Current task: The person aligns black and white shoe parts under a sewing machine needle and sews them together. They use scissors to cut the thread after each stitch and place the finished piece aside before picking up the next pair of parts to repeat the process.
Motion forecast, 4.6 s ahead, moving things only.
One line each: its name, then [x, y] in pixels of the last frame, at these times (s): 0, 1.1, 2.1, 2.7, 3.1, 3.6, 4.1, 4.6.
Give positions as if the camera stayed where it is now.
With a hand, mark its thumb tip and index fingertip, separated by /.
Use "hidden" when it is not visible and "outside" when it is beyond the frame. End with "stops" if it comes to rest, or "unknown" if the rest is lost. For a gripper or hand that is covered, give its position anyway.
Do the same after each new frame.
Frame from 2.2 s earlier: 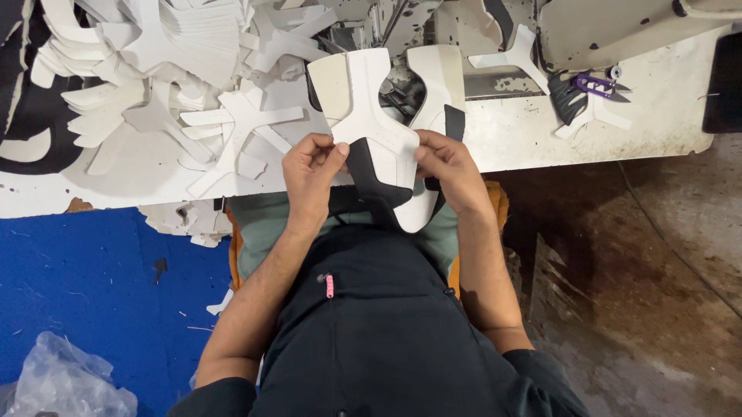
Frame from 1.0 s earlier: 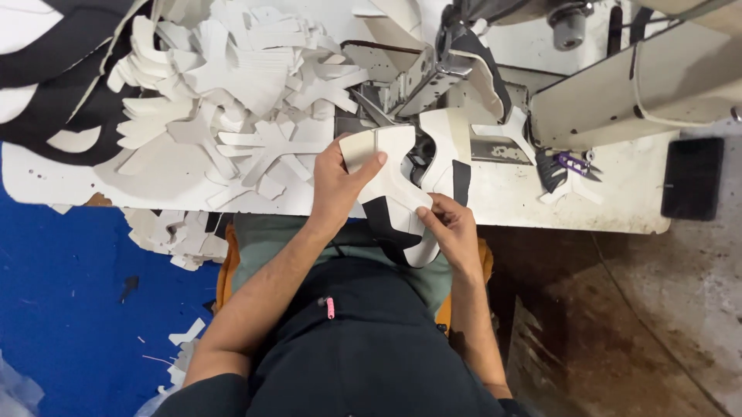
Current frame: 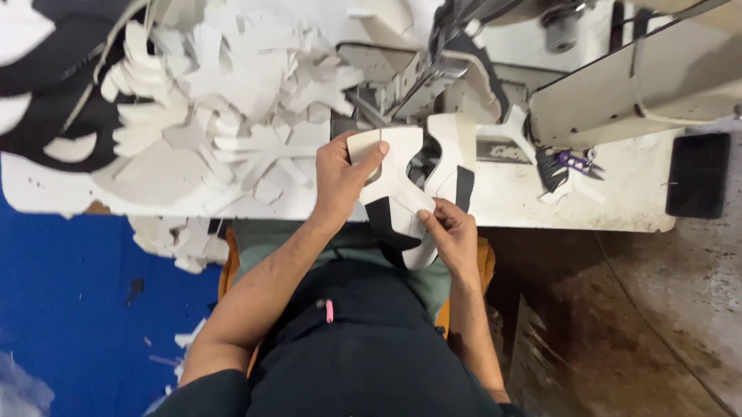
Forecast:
black and white shoe upper: [415, 193] [432, 148] [431, 128] [399, 120] [407, 126] [386, 115] [382, 109] [425, 95]
white Y-shaped overlay piece: [394, 178] [423, 110] [431, 83] [426, 75] [435, 73] [416, 61] [400, 49] [388, 39]
left hand: [384, 146]/[383, 145] [420, 56]/[417, 56] [407, 46]/[407, 39] [430, 12]/[427, 6] [428, 78]/[408, 42] [410, 55]/[399, 22] [406, 28]/outside [385, 75]/[375, 50]
right hand: [421, 212]/[420, 203] [448, 158]/[445, 149] [452, 119]/[449, 112] [434, 105]/[435, 122] [432, 103]/[418, 118] [420, 81]/[409, 106] [419, 52]/[393, 91] [700, 90]/outside

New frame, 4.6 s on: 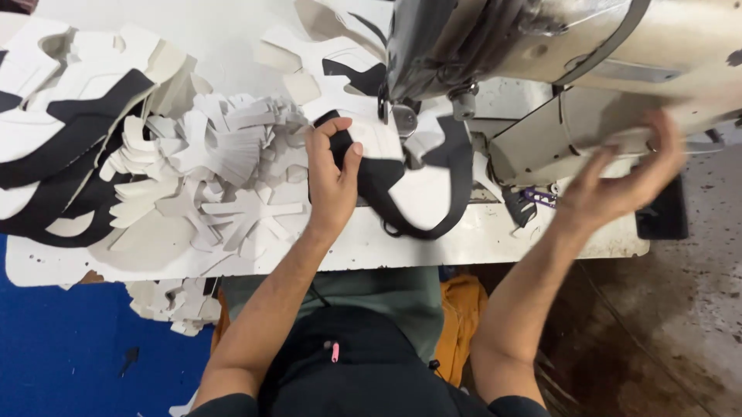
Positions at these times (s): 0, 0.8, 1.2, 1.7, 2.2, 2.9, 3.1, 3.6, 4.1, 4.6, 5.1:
black and white shoe upper: [394, 156] [392, 150] [398, 146] [398, 146] [398, 146] [408, 145] [389, 144] [389, 141] [379, 128] [380, 122] [369, 132]
black and white shoe upper: [339, 56] [339, 56] [323, 51] [111, 95] [107, 139] hidden hidden hidden hidden hidden hidden
white Y-shaped overlay piece: [357, 116] [344, 114] [338, 127] [338, 127] [338, 127] [371, 133] [382, 158] [385, 158] [385, 143] [385, 137] [367, 145]
black-handled scissors: [388, 220] [388, 220] [388, 220] [373, 226] [300, 192] [380, 204] stops
left hand: [358, 143]/[348, 124] [360, 164]/[351, 139] [320, 49]/[287, 37] [228, 114]/[194, 102] [242, 149]/[212, 142] [357, 142]/[345, 131] [381, 183]/[363, 151] [378, 186]/[365, 157] [384, 165]/[370, 139] [381, 137]/[371, 112] [408, 234]/[396, 231]
right hand: [623, 136]/[651, 115] [598, 169]/[649, 133] [414, 216]/[422, 195] [381, 241]/[387, 231] [298, 213]/[320, 206] [405, 215]/[425, 190] [423, 177]/[430, 145] [412, 176]/[417, 143] [411, 155]/[413, 122] [409, 135]/[409, 109] [412, 137]/[410, 117]

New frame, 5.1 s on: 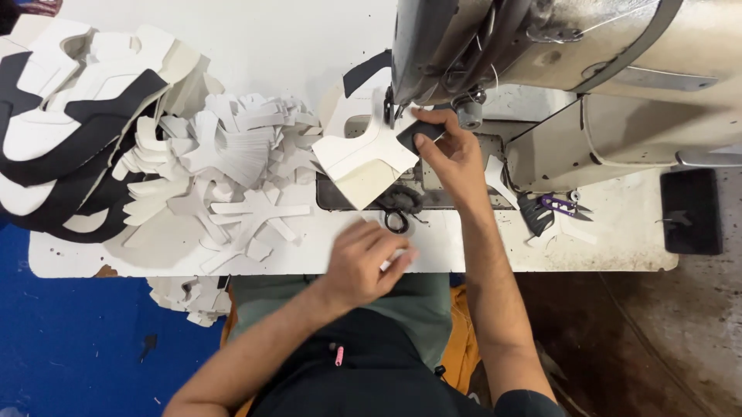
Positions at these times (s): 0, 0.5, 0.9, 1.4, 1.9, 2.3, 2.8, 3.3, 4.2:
black and white shoe upper: [373, 133] [372, 125] [371, 130] [413, 122] [412, 125] [412, 126] [402, 116] [447, 151] [447, 151]
black and white shoe upper: [81, 98] [81, 98] [81, 98] [81, 98] [81, 98] [81, 98] [81, 98] [81, 98] [123, 102]
white Y-shaped overlay piece: [371, 147] [370, 141] [368, 138] [374, 110] [375, 108] [373, 111] hidden hidden hidden
left hand: [412, 240]/[400, 236] [388, 158]/[399, 157] [385, 151]/[396, 152] [377, 121]/[386, 133] [386, 123]/[379, 131] [378, 135]/[383, 143] [373, 115]/[376, 131] [293, 148]/[298, 140] [74, 104]/[23, 94]
right hand: [418, 139]/[417, 118] [412, 136]/[413, 116] [411, 133]/[414, 115] [411, 142]/[423, 120] [412, 148]/[423, 122] [411, 145]/[423, 120] [601, 160]/[641, 135] [595, 184]/[636, 157] [348, 289]/[338, 283]

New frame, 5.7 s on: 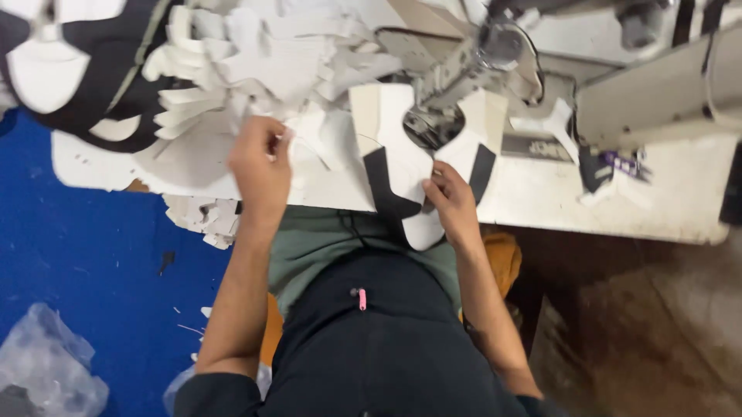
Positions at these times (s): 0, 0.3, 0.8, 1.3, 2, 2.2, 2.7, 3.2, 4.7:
white Y-shaped overlay piece: [296, 130] [372, 149] [394, 136] [396, 136] [397, 134] [397, 134] [397, 135] [399, 136] [398, 144]
left hand: [298, 140]/[290, 127] [367, 157]/[364, 145] [378, 146]/[373, 139] [377, 162]/[372, 143] [374, 156]/[369, 147] [373, 155]/[369, 146] [377, 157]/[370, 150] [376, 157]/[371, 151] [404, 161]/[399, 151]

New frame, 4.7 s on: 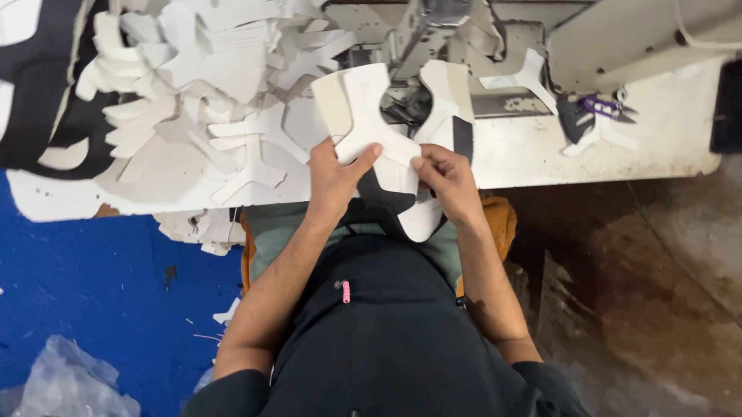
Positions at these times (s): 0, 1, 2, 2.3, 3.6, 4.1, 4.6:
black and white shoe upper: [403, 156] [407, 157] [403, 163] [402, 163] [413, 152] [433, 118] [442, 105]
white Y-shaped overlay piece: [371, 130] [377, 145] [376, 156] [378, 156] [399, 121] [418, 74] [423, 55]
left hand: [379, 148]/[373, 137] [361, 133]/[360, 119] [358, 125]/[355, 124] [360, 125]/[357, 122] [389, 67]/[386, 68] [410, 8]/outside [413, 39]/[397, 19]
right hand: [416, 159]/[410, 155] [410, 174]/[409, 171] [411, 183]/[411, 180] [411, 183]/[411, 180] [430, 164]/[430, 163] [450, 131]/[447, 128] [453, 111]/[453, 118]

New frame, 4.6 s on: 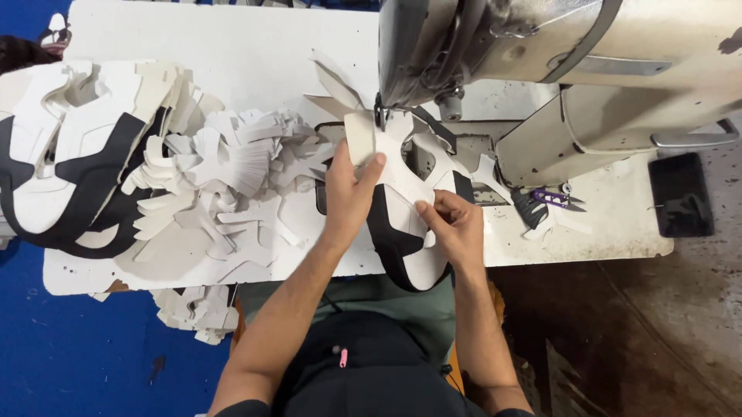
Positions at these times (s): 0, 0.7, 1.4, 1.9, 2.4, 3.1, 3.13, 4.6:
black and white shoe upper: [408, 199] [399, 189] [384, 187] [383, 191] [368, 188] [357, 174] [356, 173] [384, 152]
white Y-shaped overlay piece: [392, 164] [390, 155] [395, 146] [394, 151] [388, 143] [369, 128] [368, 127] [330, 112]
left hand: [382, 155]/[371, 142] [368, 132]/[368, 125] [381, 95]/[369, 84] [386, 143]/[368, 125] [379, 155]/[357, 133] [369, 119]/[354, 96] [368, 117]/[354, 95] [359, 158]/[355, 142]
right hand: [418, 203]/[420, 209] [413, 183]/[413, 180] [397, 171]/[396, 179] [394, 202]/[393, 175] [391, 170]/[389, 192] [380, 133]/[372, 159] [379, 132]/[371, 159] [612, 164]/[656, 131]

